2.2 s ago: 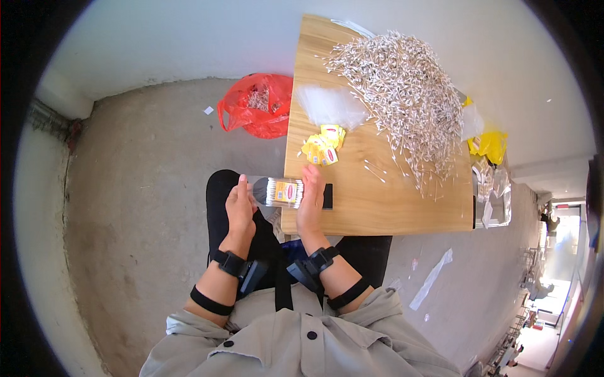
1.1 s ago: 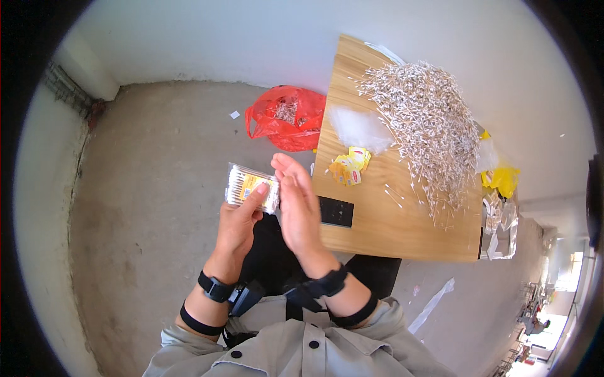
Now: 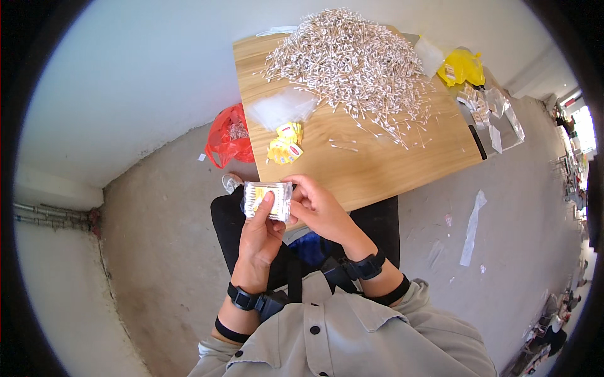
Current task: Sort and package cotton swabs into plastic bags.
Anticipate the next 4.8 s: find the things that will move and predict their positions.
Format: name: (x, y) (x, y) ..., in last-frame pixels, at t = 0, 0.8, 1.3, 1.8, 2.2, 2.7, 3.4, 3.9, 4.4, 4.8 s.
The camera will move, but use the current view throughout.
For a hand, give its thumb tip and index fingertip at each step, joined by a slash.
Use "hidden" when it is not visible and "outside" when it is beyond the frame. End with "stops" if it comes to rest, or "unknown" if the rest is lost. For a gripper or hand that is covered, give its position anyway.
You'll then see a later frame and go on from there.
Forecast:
filled cotton swab packet with yellow label: (267, 202) (319, 185) (320, 197) (319, 198) (316, 200) (318, 198) (316, 197) (315, 196) (318, 193) (321, 196)
left hand: (267, 194)/(273, 188) (311, 199)/(309, 188) (316, 198)/(315, 192) (309, 199)/(308, 196) (315, 201)/(314, 196) (312, 203)/(307, 201) (311, 192)/(311, 196) (307, 190)/(311, 195) (306, 191)/(308, 196) (309, 194)/(310, 198)
right hand: (287, 206)/(284, 185) (340, 180)/(340, 174) (331, 195)/(332, 191) (332, 196)/(334, 193) (323, 199)/(325, 196) (324, 200)/(326, 193) unknown

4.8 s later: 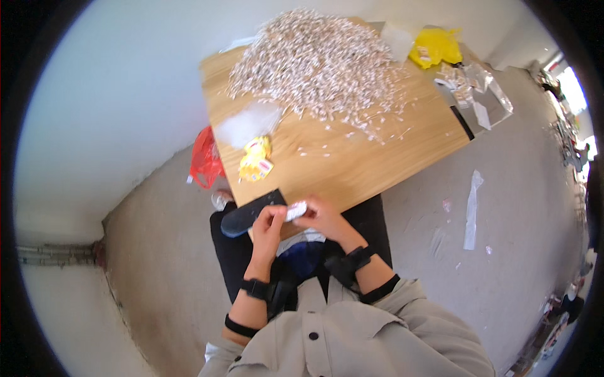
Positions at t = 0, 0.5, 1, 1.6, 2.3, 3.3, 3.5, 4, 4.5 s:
filled cotton swab packet with yellow label: (295, 210) (359, 163) hidden hidden hidden hidden hidden hidden hidden
empty clear zip bag: hidden hidden hidden hidden hidden (246, 201) (249, 213) (245, 227) (248, 231)
left hand: (283, 210)/(285, 213) (256, 210)/(269, 215) (263, 209)/(273, 214) (272, 212)/(281, 215) (238, 218)/(245, 220) (249, 219)/(253, 217) (250, 226)/(254, 225) (252, 234)/(254, 238) (261, 249)/(246, 233)
right hand: (293, 221)/(294, 210) (363, 163)/(361, 159) outside outside (279, 120)/(274, 110) (255, 216)/(250, 208) (255, 228)/(249, 215) (260, 235)/(255, 231) (257, 234)/(256, 231)

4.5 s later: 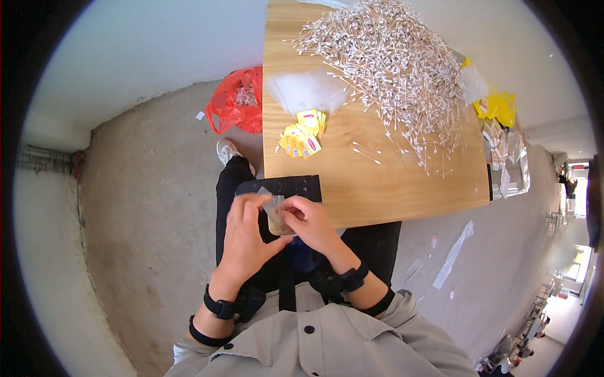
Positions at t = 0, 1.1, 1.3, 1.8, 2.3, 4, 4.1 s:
empty clear zip bag: (274, 209) (232, 204) (244, 197) (256, 190) (258, 194) stops
small bunch of cotton swabs: (367, 153) (367, 153) (367, 153) (367, 153) (351, 159) (359, 154) (359, 154)
left hand: (282, 235)/(272, 211) (237, 219)/(229, 185) (248, 213)/(246, 177) (280, 214)/(282, 173) (360, 199)/(357, 159) (368, 182)/(362, 149) (370, 182)/(363, 149)
right hand: (280, 214)/(279, 210) (301, 195)/(299, 191) (302, 195)/(300, 191) (375, 162)/(386, 149) (401, 153)/(403, 146) (388, 108)/(403, 96) (394, 102)/(405, 92)

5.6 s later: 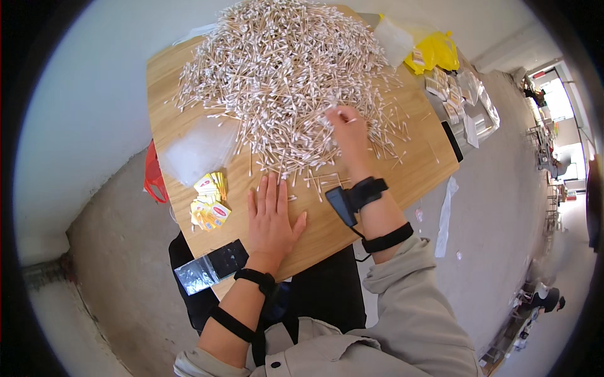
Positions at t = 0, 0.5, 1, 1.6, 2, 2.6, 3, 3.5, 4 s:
small bunch of cotton swabs: (278, 195) (280, 195) (275, 214) (281, 237) (281, 238) (286, 238) (289, 238) stops
left hand: (301, 214)/(281, 181) (305, 211)/(284, 179) (298, 232)/(280, 200) (302, 268)/(287, 232) (302, 271)/(289, 234) (308, 265)/(294, 225) (301, 266)/(298, 225) (301, 266)/(299, 225) (316, 265)/(301, 224)
right hand: (318, 121)/(324, 118) (309, 170)/(320, 148) (337, 167)/(340, 150) (312, 214)/(313, 208) (316, 226)/(319, 219) (320, 223)/(316, 219) (476, 356)/(474, 360) unknown

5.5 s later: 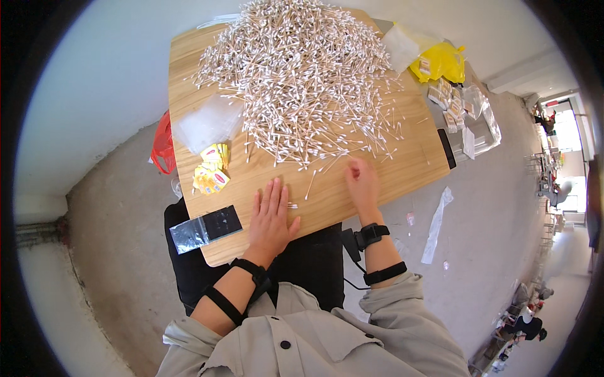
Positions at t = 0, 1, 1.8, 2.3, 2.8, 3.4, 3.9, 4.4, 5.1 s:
small bunch of cotton swabs: hidden hidden (281, 202) (281, 202) (274, 218) hidden hidden (275, 214) (275, 210)
right hand: (346, 169)/(350, 166) (295, 140)/(312, 117) (320, 131)/(327, 123) (321, 164)/(325, 155) (297, 177)/(297, 169) (256, 186)/(256, 180) (252, 189)/(251, 183) (362, 154)/(367, 149) (300, 174)/(298, 171)

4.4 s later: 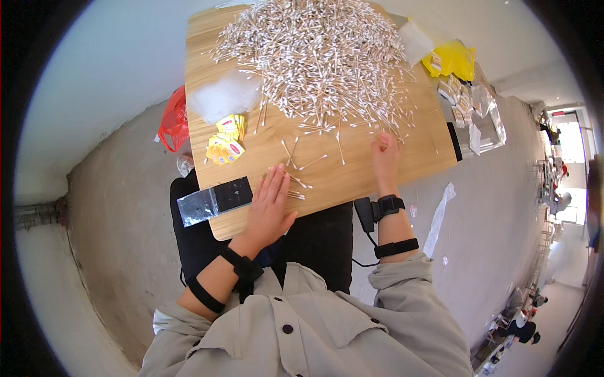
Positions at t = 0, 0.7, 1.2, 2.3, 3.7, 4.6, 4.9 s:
small bunch of cotton swabs: (288, 189) (287, 186) (287, 184) hidden (293, 177) stops
left hand: (295, 214)/(287, 174) (303, 223)/(295, 179) (301, 222)/(295, 176) unknown
right hand: (375, 138)/(380, 134) (314, 153)/(312, 149) (300, 152)/(302, 148) (303, 168)/(309, 159) (310, 151)/(313, 144) (297, 162)/(300, 157) (334, 139)/(337, 132)

